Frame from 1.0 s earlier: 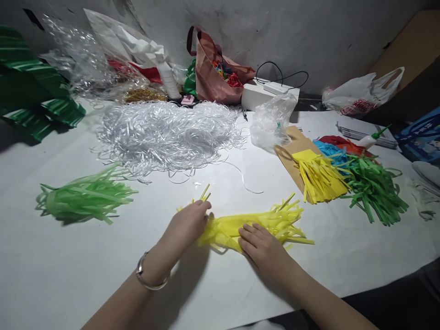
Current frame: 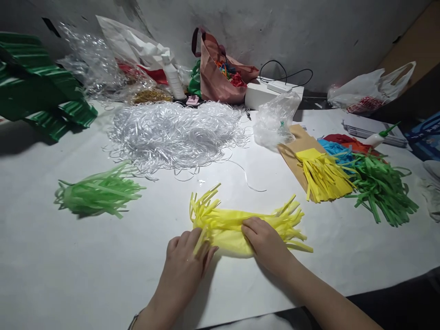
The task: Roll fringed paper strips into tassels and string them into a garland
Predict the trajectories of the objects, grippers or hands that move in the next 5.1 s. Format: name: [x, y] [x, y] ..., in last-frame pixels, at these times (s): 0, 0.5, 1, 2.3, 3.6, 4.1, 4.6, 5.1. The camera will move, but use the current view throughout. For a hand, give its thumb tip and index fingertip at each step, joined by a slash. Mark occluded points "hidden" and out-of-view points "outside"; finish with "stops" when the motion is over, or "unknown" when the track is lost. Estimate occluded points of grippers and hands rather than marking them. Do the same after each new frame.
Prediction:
left hand: [210, 243]/[208, 247] [175, 226]/[171, 220] [225, 227]/[233, 227] [224, 217]/[221, 227] [225, 226]/[228, 232] [227, 227]/[231, 232] [222, 221]/[221, 226] [222, 224]/[227, 228]
right hand: [248, 234]/[239, 232] [248, 235]/[240, 232] [248, 230]/[242, 232] [254, 214]/[256, 218] [240, 227]/[243, 231] [245, 228]/[244, 235] [249, 218]/[250, 221] [247, 223]/[242, 228]

